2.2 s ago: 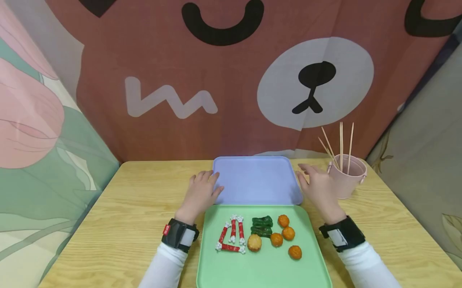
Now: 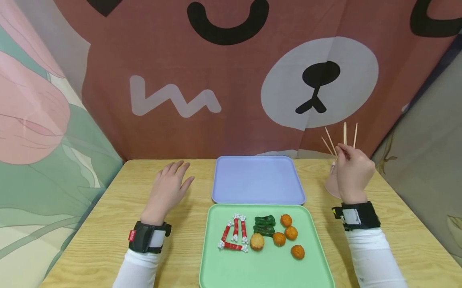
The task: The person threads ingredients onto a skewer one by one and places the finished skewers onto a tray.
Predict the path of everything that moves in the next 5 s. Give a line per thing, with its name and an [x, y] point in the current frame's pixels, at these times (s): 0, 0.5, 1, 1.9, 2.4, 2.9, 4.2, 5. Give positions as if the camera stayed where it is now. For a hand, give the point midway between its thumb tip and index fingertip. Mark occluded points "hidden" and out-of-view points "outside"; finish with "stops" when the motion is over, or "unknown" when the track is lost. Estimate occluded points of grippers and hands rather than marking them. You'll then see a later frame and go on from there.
wooden skewer: hidden hidden [360, 149] [295, 159] [290, 162] [286, 163] [260, 159] [285, 158]
left hand: [193, 171] [216, 160] [235, 152] [270, 156] [281, 170] [280, 172] [266, 161] [284, 192]
right hand: [344, 144] [364, 134] [383, 131] [320, 146] [307, 152] [303, 153] [290, 187] [316, 180]

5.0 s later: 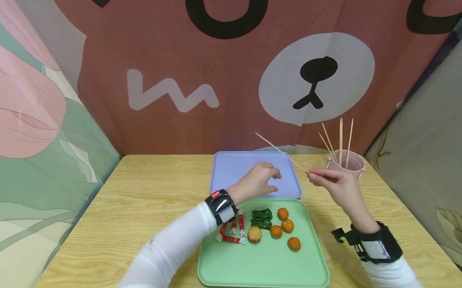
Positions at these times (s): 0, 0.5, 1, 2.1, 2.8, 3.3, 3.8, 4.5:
wooden skewer: [283, 154] [294, 152] [294, 156] [288, 150] [275, 147] [268, 147] [256, 153] [250, 161]
orange meatball: [283, 214] [283, 214] [284, 214] [278, 199] [251, 172] [234, 159] [216, 146] [211, 145]
left hand: [282, 186] [287, 210] [288, 219] [283, 203] [255, 176] [237, 160] [217, 147] [211, 145]
right hand: [313, 175] [323, 174] [323, 176] [317, 172] [305, 168] [299, 168] [292, 173] [288, 177]

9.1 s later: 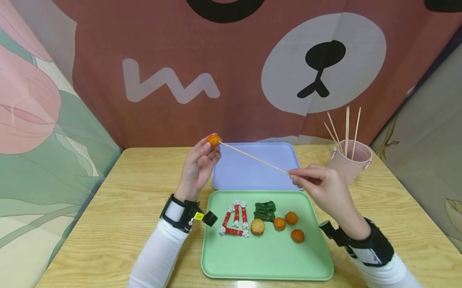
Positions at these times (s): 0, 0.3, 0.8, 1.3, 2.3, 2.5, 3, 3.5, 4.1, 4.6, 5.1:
orange meatball: [214, 140] [213, 140] [213, 141] [214, 141] [216, 144] [216, 144] [220, 147] [224, 148] [227, 150] [229, 152] [241, 159]
left hand: [214, 139] [213, 139] [213, 140] [214, 141] [216, 141] [217, 142] [220, 146] [224, 147] [227, 150] [230, 151] [241, 159]
right hand: [294, 178] [295, 180] [295, 180] [296, 181] [296, 181] [295, 180] [290, 181] [288, 182] [287, 182] [287, 182] [282, 183]

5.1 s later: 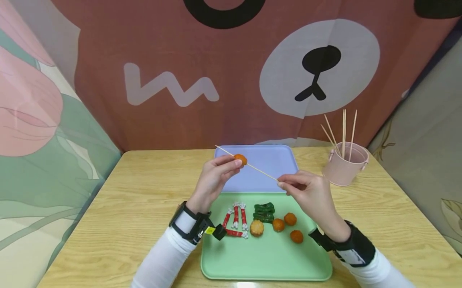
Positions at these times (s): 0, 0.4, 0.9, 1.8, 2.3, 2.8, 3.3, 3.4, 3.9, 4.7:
wooden skewer: [249, 165] [249, 165] [244, 165] [243, 166] [259, 157] [282, 151] [293, 150] [293, 150] [294, 149] [289, 138]
orange meatball: [240, 160] [240, 160] [250, 169] [263, 179] [279, 171] [302, 165] [312, 163] [312, 164] [313, 162] [307, 152]
orange meatball: [290, 219] [290, 219] [290, 219] [290, 219] [290, 219] [290, 219] [290, 219] [291, 222] [288, 210] [281, 186]
left hand: [240, 160] [240, 161] [250, 170] [265, 181] [273, 186] [296, 208] [300, 219] [297, 222] [291, 225] [285, 188]
right hand: [281, 183] [281, 185] [277, 187] [275, 189] [292, 180] [315, 174] [325, 172] [325, 172] [326, 171] [318, 161]

